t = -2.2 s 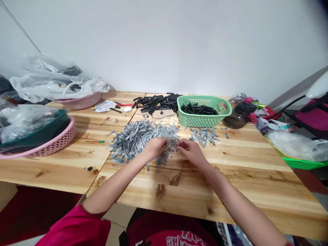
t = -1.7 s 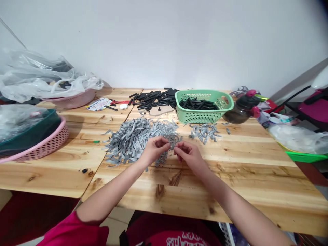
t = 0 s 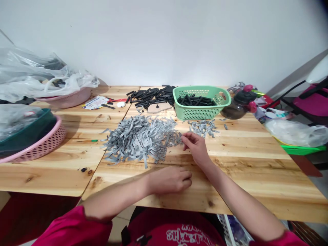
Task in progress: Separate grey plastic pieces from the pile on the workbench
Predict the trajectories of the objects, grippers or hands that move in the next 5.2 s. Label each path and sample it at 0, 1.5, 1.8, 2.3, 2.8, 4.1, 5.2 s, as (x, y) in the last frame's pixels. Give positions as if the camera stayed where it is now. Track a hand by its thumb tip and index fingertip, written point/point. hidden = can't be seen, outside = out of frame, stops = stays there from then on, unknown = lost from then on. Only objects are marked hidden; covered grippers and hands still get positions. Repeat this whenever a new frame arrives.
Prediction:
left hand: (186, 184)/(186, 185) (174, 148)/(175, 146) (174, 147)/(172, 144) (174, 144)/(171, 141) (174, 145)/(172, 145) (176, 148)/(174, 146) (176, 148)/(174, 147)
right hand: (181, 137)/(182, 138) (176, 148)/(176, 150) (174, 145)/(174, 143) (175, 145)/(172, 142) (175, 145)/(174, 142) (179, 145)/(181, 147) (177, 145)/(177, 142)

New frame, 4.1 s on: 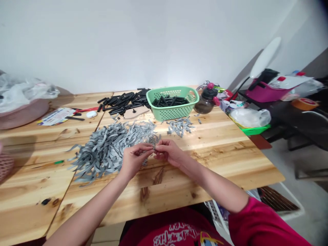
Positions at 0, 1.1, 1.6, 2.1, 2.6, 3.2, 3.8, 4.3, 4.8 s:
grey strip: (154, 150) (153, 149) (152, 157) (150, 149) stops
right hand: (156, 148)/(159, 149) (154, 149)/(155, 145) (153, 150)/(154, 150) (152, 156)/(154, 146) (152, 155)/(151, 156) (152, 148)/(155, 148) (151, 151)/(153, 147) (152, 153)/(152, 155) (153, 149)/(155, 145)

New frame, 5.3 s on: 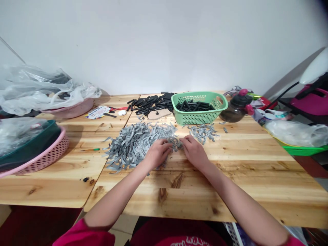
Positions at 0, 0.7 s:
left hand: (171, 150)/(175, 146) (180, 154)/(185, 154)

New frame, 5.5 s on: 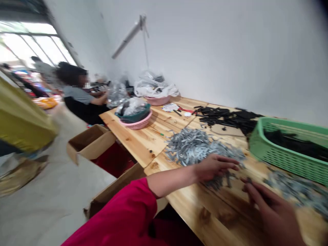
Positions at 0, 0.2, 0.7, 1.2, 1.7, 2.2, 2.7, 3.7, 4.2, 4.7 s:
grey strip: (228, 178) (231, 177) (239, 179) (251, 183) (251, 185) (248, 181) (249, 184) (255, 184) stops
left hand: (240, 169)/(244, 166) (241, 166)/(240, 166) (248, 172)/(241, 171) (252, 183)/(246, 176) (249, 180)/(244, 175) (254, 176)/(244, 177) (260, 185)/(261, 181) (256, 184)/(252, 181) (255, 186)/(254, 184) (255, 186)/(252, 186)
right hand: (246, 191)/(244, 187) (248, 183)/(242, 180) (251, 182)/(243, 186) (255, 183)/(251, 190) (266, 186)/(257, 191) (254, 182)/(251, 182) (256, 182)/(253, 180) (262, 186)/(258, 188) (260, 187)/(260, 189) (262, 185)/(256, 180)

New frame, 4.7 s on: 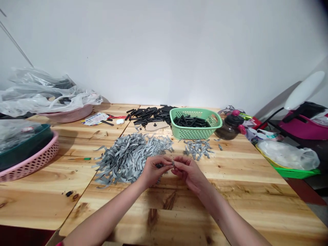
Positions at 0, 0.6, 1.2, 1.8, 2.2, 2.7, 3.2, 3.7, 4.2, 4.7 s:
grey strip: (173, 164) (172, 169) (171, 169) (171, 167) (168, 164) (170, 163) (194, 152) hidden hidden hidden
grey strip: hidden hidden hidden hidden hidden hidden hidden (155, 159) (165, 161) (167, 162)
left hand: (173, 166)/(172, 167) (173, 168)/(169, 168) (173, 165)/(170, 166) (172, 165)/(168, 167) (169, 163)/(167, 164) (170, 164)/(167, 165) (159, 154)/(161, 153) (159, 151)/(160, 150) (167, 157)/(166, 155) (167, 157)/(165, 160)
right hand: (175, 163)/(174, 160) (174, 162)/(175, 165) (173, 163)/(172, 162) (174, 167)/(173, 160) (169, 172)/(167, 165) (171, 167)/(171, 166) (189, 152)/(197, 141) (169, 166)/(168, 169) (172, 164)/(170, 161) (170, 165)/(172, 168)

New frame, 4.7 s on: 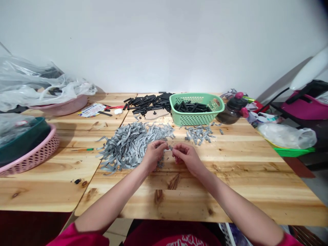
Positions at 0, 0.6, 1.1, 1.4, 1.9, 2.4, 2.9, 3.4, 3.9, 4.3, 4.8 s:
grey strip: (169, 148) (172, 148) (175, 149) (174, 150) (172, 149) (174, 152) (175, 147) (175, 150) (175, 149) (174, 155) (175, 155)
left hand: (169, 143)/(167, 146) (173, 147)/(172, 149) (175, 151)/(173, 150) (175, 152)/(173, 148) (174, 149)/(172, 153) (173, 148)/(172, 148) (175, 149)/(172, 146) (175, 152)/(174, 150) (175, 151)/(174, 150) (176, 154)/(173, 152) (175, 154)/(172, 153)

